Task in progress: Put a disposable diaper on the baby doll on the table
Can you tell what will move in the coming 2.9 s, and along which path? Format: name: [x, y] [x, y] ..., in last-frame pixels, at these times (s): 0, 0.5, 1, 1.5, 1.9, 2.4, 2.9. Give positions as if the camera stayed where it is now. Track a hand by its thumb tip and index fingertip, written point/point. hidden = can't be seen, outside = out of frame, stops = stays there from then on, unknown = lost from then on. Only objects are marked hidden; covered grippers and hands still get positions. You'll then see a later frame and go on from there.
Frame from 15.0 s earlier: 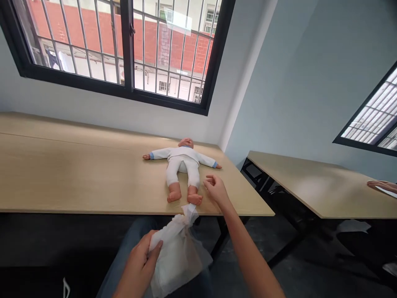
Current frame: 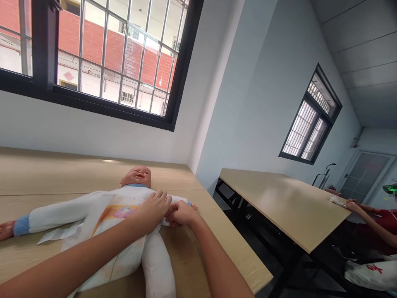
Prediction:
left hand: [163, 210]/[168, 208] [160, 220]/[150, 231] [155, 226]/[152, 237] [153, 226]/[147, 238] [151, 231]/[149, 243] [154, 230]/[159, 233] [109, 212]/[115, 206]
right hand: [168, 221]/[167, 219] [166, 223]/[168, 220] [164, 225]/[168, 227] [167, 221]/[172, 221] [155, 214]/[158, 216] [153, 209]/[151, 213] [140, 218]/[139, 218]

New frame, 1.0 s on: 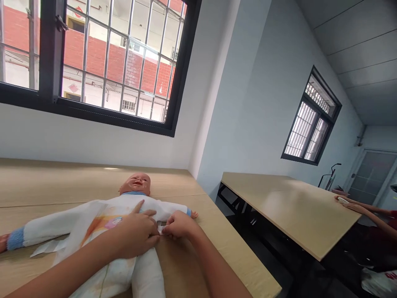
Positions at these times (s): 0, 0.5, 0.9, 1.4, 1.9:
left hand: [155, 234]/[152, 246] [153, 235]/[147, 248] [150, 240]/[149, 253] [154, 239]/[159, 241] [108, 221]/[114, 215]
right hand: [165, 234]/[168, 235] [167, 229]/[172, 229] [155, 222]/[158, 224] [153, 217]/[151, 221] [140, 227]/[139, 226]

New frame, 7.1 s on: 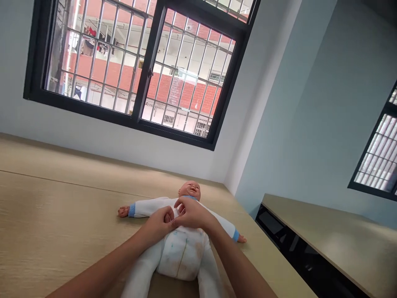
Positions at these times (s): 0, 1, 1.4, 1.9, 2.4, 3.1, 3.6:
left hand: [180, 222]/[172, 222] [180, 219]/[178, 215] [176, 222]/[180, 219] [175, 229]/[186, 227] [179, 226]/[178, 231] [178, 232]/[188, 227] [177, 231]/[185, 221]
right hand: [177, 224]/[175, 209] [182, 215]/[180, 210] [186, 221]/[183, 213] [193, 222]/[182, 222] [195, 224]/[184, 221] [189, 231]/[180, 231] [206, 217]/[206, 225]

